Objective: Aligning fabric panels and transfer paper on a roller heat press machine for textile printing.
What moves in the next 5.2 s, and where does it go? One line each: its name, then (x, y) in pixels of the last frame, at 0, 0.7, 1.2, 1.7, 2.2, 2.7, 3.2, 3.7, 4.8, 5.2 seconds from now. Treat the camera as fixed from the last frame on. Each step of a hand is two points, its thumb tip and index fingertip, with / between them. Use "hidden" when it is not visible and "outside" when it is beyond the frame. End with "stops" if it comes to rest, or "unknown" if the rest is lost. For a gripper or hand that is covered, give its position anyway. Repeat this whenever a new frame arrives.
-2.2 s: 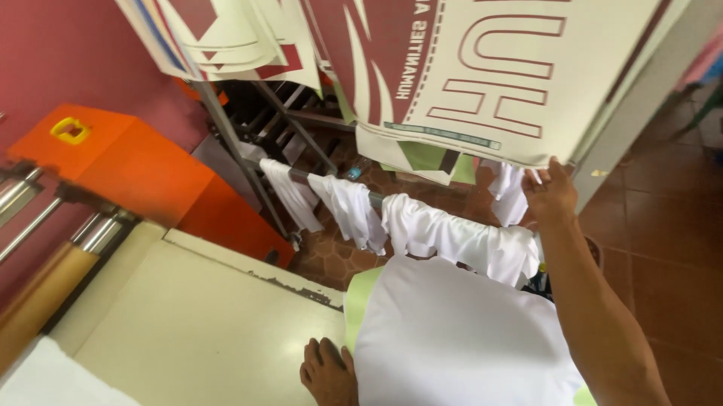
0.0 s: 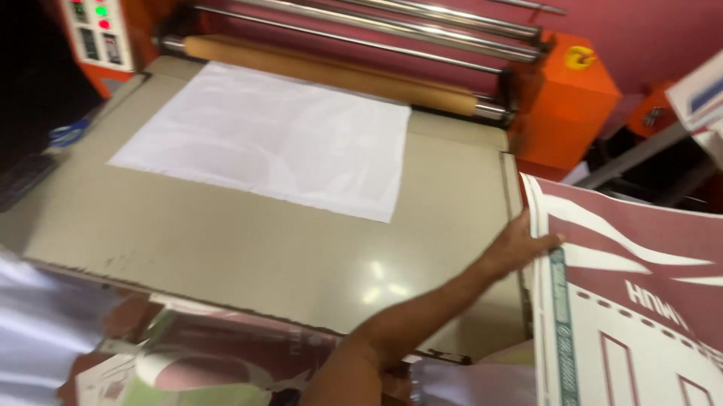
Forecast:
maroon and white HUMSS transfer paper: (650, 316) (369, 218) (320, 213) (276, 189) (272, 195) (287, 208) (293, 208) stops
left hand: (559, 243)/(557, 221) (264, 139)/(279, 135) (230, 124)/(231, 114) (197, 157)/(190, 142) (215, 272)/(220, 250) (204, 257)/(207, 250) (208, 262)/(209, 254) (197, 256)/(199, 251) outside outside

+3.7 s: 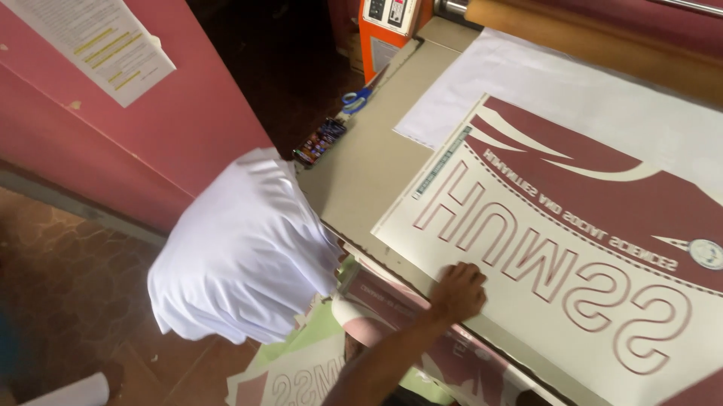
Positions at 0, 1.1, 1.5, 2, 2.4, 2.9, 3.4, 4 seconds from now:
white fabric panel: (237, 246) (250, 239) (244, 224) (251, 233) (248, 232) (253, 228) (287, 227) (448, 398)
left hand: (482, 288)/(482, 282) (175, 248)/(173, 243) (209, 192)/(204, 187) (172, 248)/(152, 247) (153, 281)/(157, 283) (251, 269)/(263, 255) (356, 311)/(351, 306) outside
right hand: (592, 382)/(604, 385) (429, 263)/(447, 257) (434, 266)/(438, 268) (417, 263)/(418, 266) (438, 269)/(440, 266) (482, 304)/(521, 302) (453, 334)/(481, 311) outside

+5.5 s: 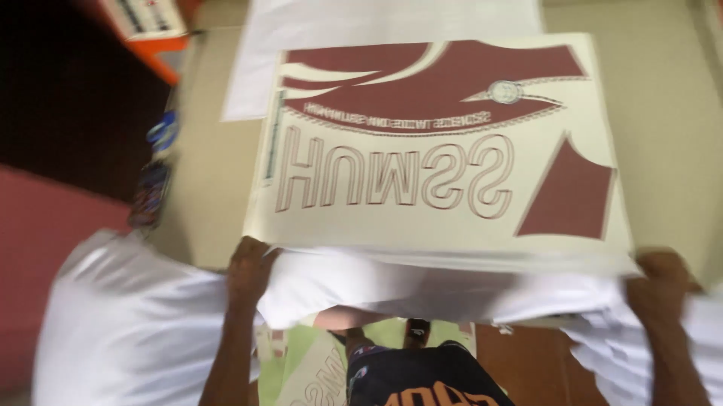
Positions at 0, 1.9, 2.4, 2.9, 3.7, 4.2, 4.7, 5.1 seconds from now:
white fabric panel: (441, 284) (431, 127) outside (445, 6) (426, 84) (424, 84) (426, 106) (429, 114)
left hand: (279, 251)/(271, 254) outside outside (183, 73)/(182, 69) (274, 158)/(271, 167) (252, 174)/(257, 175) (251, 192)/(249, 199) (252, 204)/(250, 217)

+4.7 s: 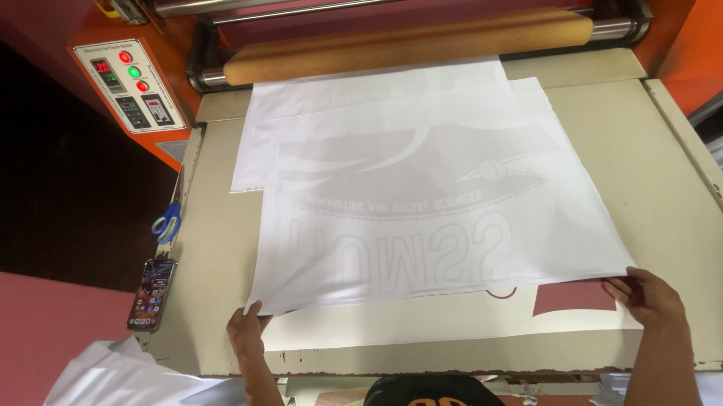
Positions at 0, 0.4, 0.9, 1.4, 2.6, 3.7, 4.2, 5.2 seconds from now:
white fabric panel: (427, 197) (430, 203) (432, 212) (435, 217) (438, 228) (429, 228) stops
left hand: (258, 302)/(255, 307) (260, 314)/(258, 329) (258, 329)/(257, 343) (257, 341)/(255, 357) (244, 370)/(244, 375) (243, 371)/(235, 381) (231, 366)/(232, 372) (223, 357)/(218, 358)
right hand: (627, 270)/(625, 270) (630, 283)/(627, 289) (637, 295)/(637, 297) (654, 302)/(651, 301) (651, 343)/(665, 330) (669, 342)/(680, 333) (666, 336)/(660, 346) (669, 318)/(680, 324)

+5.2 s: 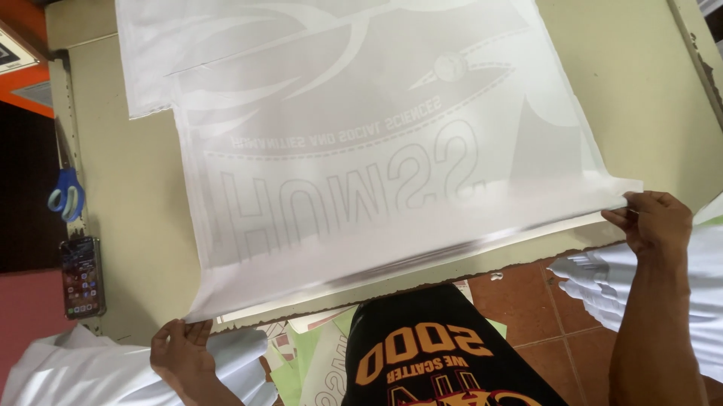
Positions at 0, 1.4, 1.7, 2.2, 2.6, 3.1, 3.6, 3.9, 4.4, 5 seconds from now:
maroon and white HUMSS transfer paper: (382, 144) (382, 144) (382, 144) (382, 144) (390, 142) (381, 147) (367, 147) stops
white fabric panel: (384, 144) (384, 144) (386, 149) (396, 142) (392, 141) (382, 147) (367, 147) stops
left hand: (182, 322)/(177, 324) (217, 332)/(192, 331) (366, 274)/(358, 250) (259, 332)/(237, 326) (266, 317)/(236, 314) (214, 309)/(192, 309) (160, 296)/(167, 313) (157, 303)/(167, 316) (154, 306)/(162, 317) (162, 305)/(165, 316)
right hand: (625, 196)/(635, 202) (615, 220)/(628, 208) (420, 259)/(414, 232) (580, 246)/(581, 233) (544, 238)/(546, 232) (489, 236)/(495, 219) (381, 267)/(387, 254) (380, 262)/(386, 251) (383, 263)/(390, 248) (370, 269)/(389, 245)

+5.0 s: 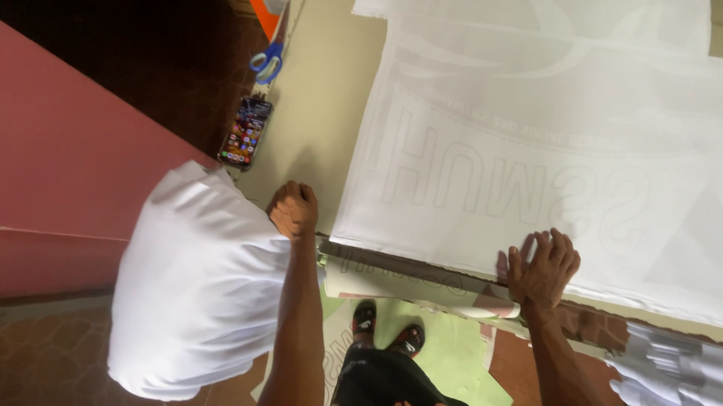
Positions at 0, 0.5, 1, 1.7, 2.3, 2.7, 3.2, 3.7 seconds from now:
right hand: (511, 246)/(538, 234) (511, 246)/(548, 230) (513, 247)/(550, 233) (514, 248)/(549, 233) (515, 248)/(547, 234) (514, 248)/(552, 233) (516, 247)/(541, 236) (516, 245)/(541, 234)

